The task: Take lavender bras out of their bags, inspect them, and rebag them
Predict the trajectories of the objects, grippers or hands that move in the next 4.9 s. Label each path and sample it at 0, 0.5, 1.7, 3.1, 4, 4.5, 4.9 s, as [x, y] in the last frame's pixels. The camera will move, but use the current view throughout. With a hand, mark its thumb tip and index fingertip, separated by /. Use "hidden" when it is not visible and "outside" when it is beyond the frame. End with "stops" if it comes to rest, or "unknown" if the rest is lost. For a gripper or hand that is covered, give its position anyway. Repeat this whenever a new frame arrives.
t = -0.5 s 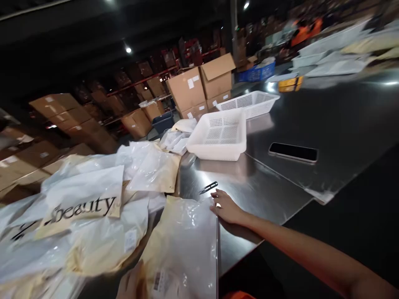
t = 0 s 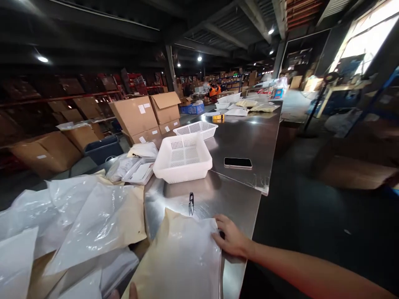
clear and cream plastic zip bag: [181, 262] [179, 278] outside [207, 275] [206, 278] [201, 266] [174, 248]
lavender bra: hidden hidden hidden hidden hidden [203, 255] [186, 221]
right hand: [214, 235]/[210, 233] [219, 226]/[223, 231] outside [228, 270]/[229, 272] [208, 252]/[194, 255] [212, 240]/[199, 241] [194, 210]/[194, 212]

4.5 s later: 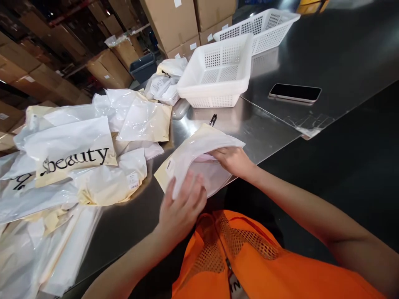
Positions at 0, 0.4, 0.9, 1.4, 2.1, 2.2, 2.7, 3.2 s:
clear and cream plastic zip bag: [196, 159] [176, 141] [163, 138] [180, 173] [154, 205] stops
lavender bra: [206, 159] [197, 134] [193, 119] [238, 23] [178, 174] [178, 174] [149, 165] [171, 117]
left hand: [195, 193]/[200, 185] [151, 157]/[151, 163] [130, 144]/[132, 147] [175, 221]/[189, 214] [179, 184]/[173, 170] [177, 185]/[174, 167] [141, 178]/[123, 160] [78, 194]/[83, 195]
right hand: [216, 153]/[206, 151] [205, 126]/[206, 129] [193, 120]/[198, 121] [270, 62]/[259, 45] [190, 177]/[188, 177] [188, 174]/[185, 170] [157, 145]/[139, 141] unknown

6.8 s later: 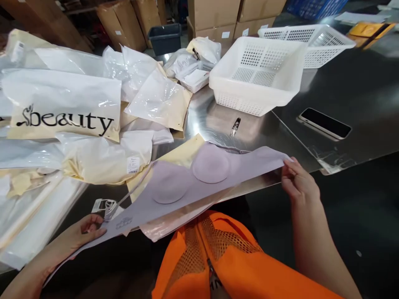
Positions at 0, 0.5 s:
lavender bra: [180, 169] [189, 182]

